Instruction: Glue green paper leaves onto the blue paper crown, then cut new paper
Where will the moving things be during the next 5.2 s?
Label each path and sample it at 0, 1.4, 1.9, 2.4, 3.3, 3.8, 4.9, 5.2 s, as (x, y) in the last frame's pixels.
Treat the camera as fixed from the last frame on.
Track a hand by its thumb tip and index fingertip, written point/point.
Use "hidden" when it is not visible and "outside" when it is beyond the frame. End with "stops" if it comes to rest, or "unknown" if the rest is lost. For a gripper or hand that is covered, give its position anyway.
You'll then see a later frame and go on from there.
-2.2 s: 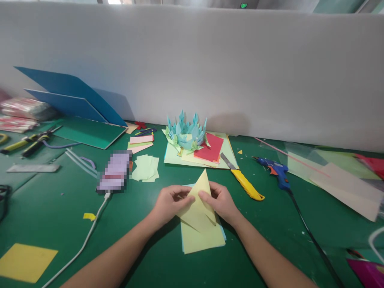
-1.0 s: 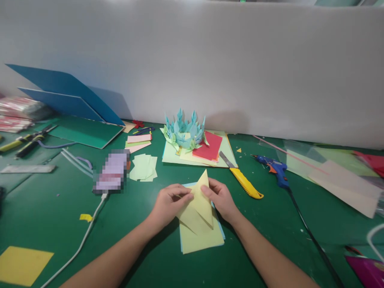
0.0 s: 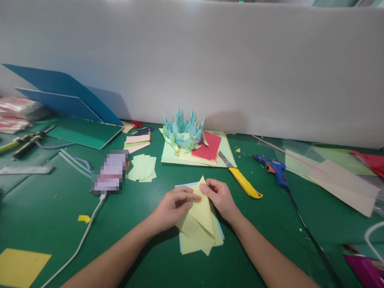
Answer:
pale yellow paper sheet: (199, 217) (200, 220) (197, 204) (198, 214) (184, 192) (187, 175) (200, 195) (196, 210)
left hand: (191, 203)/(202, 201) (190, 209)/(205, 197) (188, 201)/(198, 186) (191, 207)/(200, 184) (175, 183)/(174, 161) (174, 177)/(165, 156) (177, 176)/(181, 172) (187, 190)/(190, 188)
right hand: (199, 185)/(209, 195) (204, 180)/(208, 190) (199, 185)/(206, 193) (200, 186)/(202, 194) (201, 184)/(206, 191) (202, 183)/(211, 173) (202, 187)/(200, 186) (203, 198)/(193, 199)

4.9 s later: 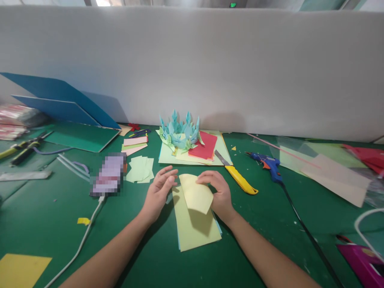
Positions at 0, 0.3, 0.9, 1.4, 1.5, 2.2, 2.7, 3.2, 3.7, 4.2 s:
pale yellow paper sheet: (196, 194) (193, 208) (191, 212) (190, 203) (190, 204) (190, 203) (193, 201) (194, 200) (194, 200) (193, 196)
left hand: (173, 176)/(178, 172) (184, 189)/(187, 187) (188, 204)/(195, 204) (182, 207)/(183, 209) (179, 209)/(181, 212) (183, 206)/(188, 203) (186, 209)/(193, 206) stops
right hand: (198, 186)/(196, 185) (200, 196)/(190, 197) (204, 215)/(199, 217) (199, 204)/(204, 210) (198, 203)/(204, 208) (199, 200)/(204, 204) (198, 201)/(204, 202) (201, 201)/(202, 199) (206, 202)/(208, 207) (193, 209)/(198, 216)

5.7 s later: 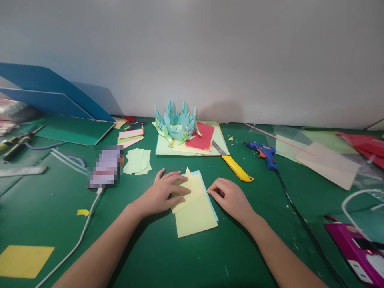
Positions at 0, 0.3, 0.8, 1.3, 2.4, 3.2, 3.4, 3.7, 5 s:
pale yellow paper sheet: (191, 189) (193, 187) (193, 188) (186, 175) (191, 179) stops
yellow utility knife: (233, 164) (233, 164) (233, 165) (214, 182) (221, 182) (220, 184) (218, 185) (214, 186) (212, 184)
left hand: (184, 199)/(191, 195) (187, 205)/(191, 186) (183, 202)/(192, 190) (181, 193)/(184, 196) (183, 187)/(193, 185) stops
right hand: (211, 188)/(213, 195) (230, 169)/(230, 161) (234, 172)/(231, 160) (218, 183)/(209, 176) (216, 185)/(202, 184) (221, 187)/(207, 188) (221, 188)/(206, 188) (217, 190)/(202, 189) (213, 187)/(198, 188)

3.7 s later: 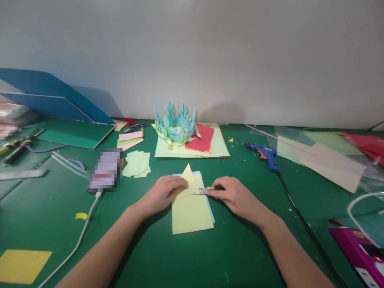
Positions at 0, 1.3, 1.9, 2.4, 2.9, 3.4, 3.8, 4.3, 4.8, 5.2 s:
yellow utility knife: (214, 189) (211, 187) (208, 192) (206, 194) (202, 195) (197, 196) (190, 201) (217, 180) (229, 183) (229, 183)
left hand: (182, 188)/(190, 188) (181, 187)/(191, 188) (182, 188)/(191, 189) (182, 188)/(191, 190) (181, 187)/(191, 191) (181, 188)/(189, 193) (180, 187)/(188, 191) (182, 195)/(189, 182) (181, 193)/(191, 189) (173, 181)/(178, 175)
right hand: (217, 193)/(202, 192) (213, 190)/(198, 191) (211, 195)/(197, 196) (207, 197)/(193, 197) (202, 198)/(190, 198) (194, 201)/(184, 199) (188, 206)/(179, 203) (221, 182)/(208, 175) (200, 186)/(188, 175) (190, 184)/(180, 173)

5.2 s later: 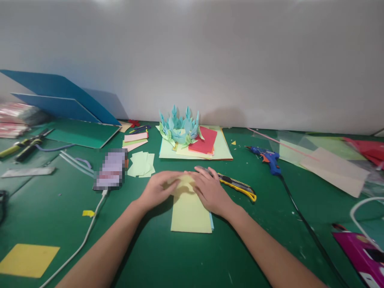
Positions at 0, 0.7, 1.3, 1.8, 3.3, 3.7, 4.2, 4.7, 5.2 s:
pale yellow paper sheet: (187, 180) (188, 183) (222, 163) stops
pale yellow paper sheet: (191, 209) (191, 209) (192, 203) (193, 198) (195, 201) (194, 207) (196, 202) stops
pale yellow paper strip: (173, 179) (143, 166) stops
left hand: (177, 181)/(182, 175) (164, 167)/(169, 162) (191, 201)/(192, 177) (185, 181)/(182, 166) (191, 182)/(188, 182) (193, 186)/(193, 189) (194, 192)/(191, 185) stops
right hand: (194, 185)/(184, 174) (202, 180)/(193, 174) (217, 171)/(213, 161) (204, 180)/(202, 172) (196, 187)/(191, 188) (190, 196)/(190, 198) (191, 191)/(187, 188) (191, 191)/(188, 188) (192, 188)/(194, 189)

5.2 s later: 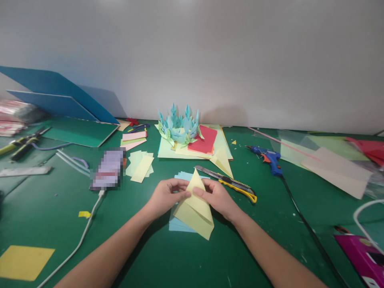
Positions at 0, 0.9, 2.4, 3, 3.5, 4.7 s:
pale yellow paper sheet: (196, 208) (196, 216) (182, 186) (201, 179) (186, 199) (186, 193)
left hand: (193, 194)/(192, 187) (193, 201)/(197, 199) (174, 177)/(170, 158) (190, 185)/(180, 164) (186, 179)/(186, 176) (185, 190)/(189, 194)
right hand: (191, 190)/(193, 190) (202, 176)/(204, 185) (198, 182)/(205, 190) (196, 186)/(195, 173) (200, 195)/(190, 196) (196, 202)/(196, 207)

